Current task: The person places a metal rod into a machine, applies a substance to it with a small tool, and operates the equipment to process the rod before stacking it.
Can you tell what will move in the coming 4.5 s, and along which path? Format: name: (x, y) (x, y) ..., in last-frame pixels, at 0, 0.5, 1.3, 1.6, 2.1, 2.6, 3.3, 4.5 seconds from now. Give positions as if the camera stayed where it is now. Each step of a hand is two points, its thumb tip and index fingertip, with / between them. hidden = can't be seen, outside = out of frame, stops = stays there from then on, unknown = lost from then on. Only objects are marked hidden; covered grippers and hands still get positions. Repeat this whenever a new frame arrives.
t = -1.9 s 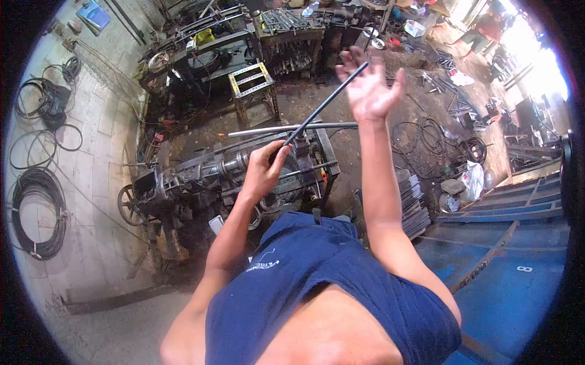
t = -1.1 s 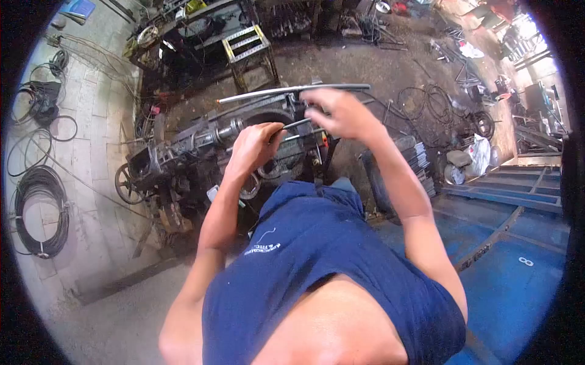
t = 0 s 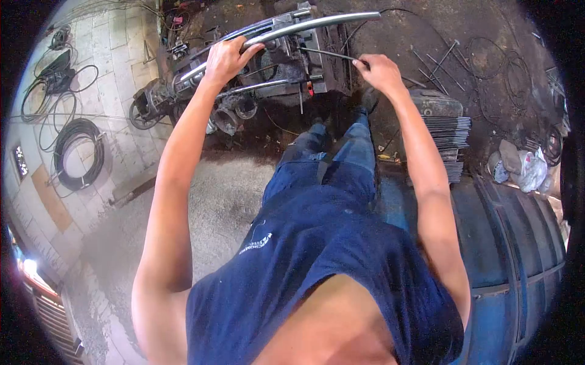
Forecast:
dark metal rod: (333, 55) (343, 39) (289, 44) (290, 44) (271, 49) stops
long silver lever bar: (282, 32) (280, 31) (277, 33) (277, 33) (251, 43) (268, 42) (257, 43) (261, 42)
left hand: (261, 47)/(241, 48) (224, 69)/(213, 53) (238, 166)/(229, 159) (239, 165)/(230, 158) (240, 150)/(232, 142) (238, 164)/(230, 160) (204, 131)/(197, 125) (216, 28)/(213, 36)
right hand: (355, 62)/(361, 61) (321, 40)/(314, 35) (302, 43)/(300, 37) (299, 45)/(299, 37) (294, 42)/(305, 34) outside outside (370, 77)/(353, 88)

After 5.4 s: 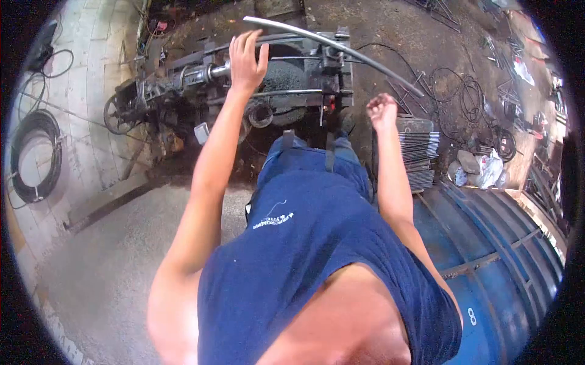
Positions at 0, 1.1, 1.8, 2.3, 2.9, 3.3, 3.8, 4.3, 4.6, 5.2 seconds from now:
left hand: (267, 45)/(260, 32) (214, 140)/(213, 135) (265, 62)/(265, 54) (276, 60)/(275, 54) stops
right hand: (384, 93)/(379, 96) (278, 108)/(278, 106) (295, 57)/(295, 50) (292, 58)/(292, 52) (298, 71)/(300, 56) (301, 77)/(301, 60) (297, 103)/(303, 88) (301, 108)/(311, 96) (286, 104)/(289, 91) (297, 83)/(300, 65)

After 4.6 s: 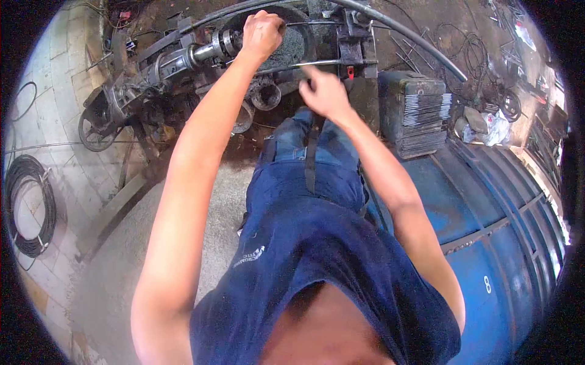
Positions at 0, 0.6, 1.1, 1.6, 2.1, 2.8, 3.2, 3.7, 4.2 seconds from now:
red-handled brush: (350, 71) (350, 71) (350, 71) (350, 71) (350, 71) (350, 71) (349, 72) (354, 77) (287, 37)
left hand: (281, 27)/(281, 25) (282, 27)/(280, 25) (283, 26)/(280, 25) (277, 84)/(277, 81) (264, 121)/(263, 110) (224, 154)/(210, 140) (226, 147)/(212, 132) (224, 150)/(208, 135) (233, 138)/(217, 120)
right hand: (304, 85)/(304, 67) (313, 55)/(314, 32) (316, 55)/(315, 35) (311, 86)/(315, 70) (283, 113)/(283, 108) (274, 100)/(276, 98) (343, 75)/(350, 71) (350, 86)/(354, 90) (292, 55)/(297, 41)

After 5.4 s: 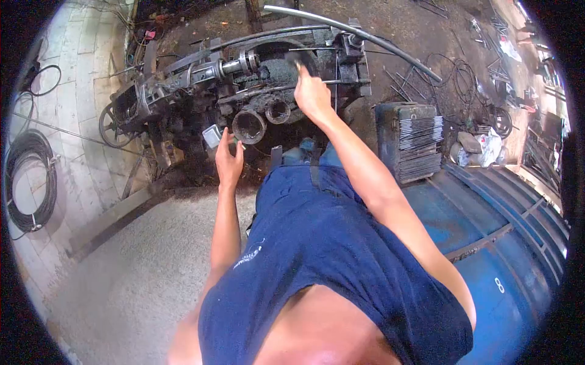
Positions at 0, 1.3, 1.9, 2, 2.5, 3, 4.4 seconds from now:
red-handled brush: (304, 64) (349, 95) stops
thin metal stick: (336, 91) (337, 95) (353, 114) (353, 120) (323, 125) (232, 121) (118, 128)
left hand: (240, 143)/(226, 128) (247, 159)/(233, 144) (271, 136)/(258, 120) (280, 135)/(267, 117) (280, 145)/(253, 139) (213, 137)/(186, 137) (99, 127)/(105, 128)
right hand: (303, 83)/(306, 70) (327, 103)/(338, 109) (369, 138)/(367, 134) (374, 144)/(373, 141) (346, 136)/(341, 140) (259, 122)/(265, 134) (132, 131)/(137, 138)

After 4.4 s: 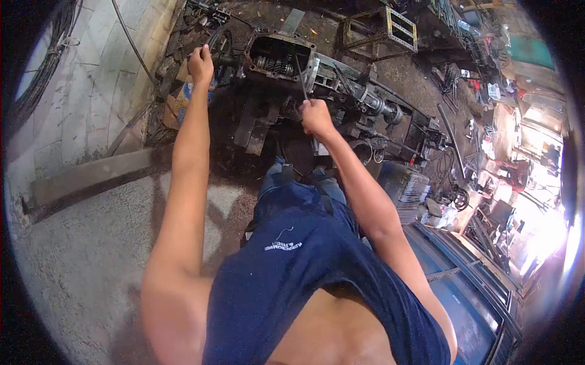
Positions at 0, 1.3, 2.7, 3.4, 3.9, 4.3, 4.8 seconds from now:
thin metal stick: (303, 84) (285, 86) (413, 152) (408, 165) stops
green switch lever: hidden hidden (326, 155) (343, 153) stops
left hand: (207, 45)/(206, 52) (220, 31)/(205, 40) (333, 162)/(327, 162) (353, 158)/(340, 149) (401, 99)/(397, 89) (399, 92)/(394, 85) (397, 91)/(391, 85)
right hand: (304, 99)/(301, 110) (282, 91)/(285, 88) (412, 162)/(412, 162) (437, 157)/(436, 155) (439, 131)/(434, 125) (437, 132)/(435, 127) (432, 127)/(429, 123)

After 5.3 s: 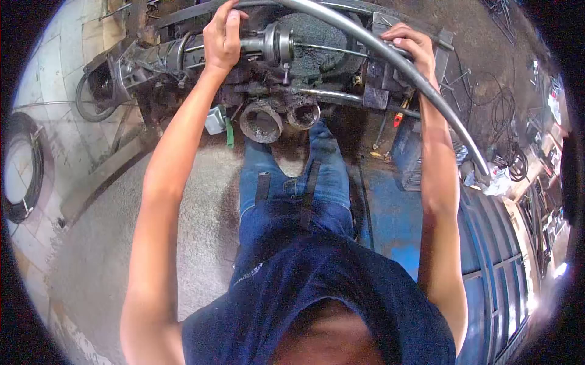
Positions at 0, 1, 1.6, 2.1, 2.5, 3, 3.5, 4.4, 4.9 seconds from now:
long silver lever bar: (402, 63) (402, 63) (402, 63) (402, 63) (420, 60) (419, 62) stops
left hand: (234, 13)/(236, 2) (225, 14)/(235, 6) (233, 11)/outside (214, 131)/(205, 120) (236, 153)/(229, 143) (234, 151)/(228, 140) (234, 150)/(229, 141) (235, 149)/(228, 140) (236, 144)/(228, 134)
right hand: (396, 43)/(384, 39) (407, 33)/(387, 37) (414, 29)/(402, 27) (383, 144)/(390, 134) (409, 67)/(425, 59) (397, 75)/(418, 64) (396, 65)/(419, 62) (398, 77)/(420, 58) (396, 80)/(421, 50)

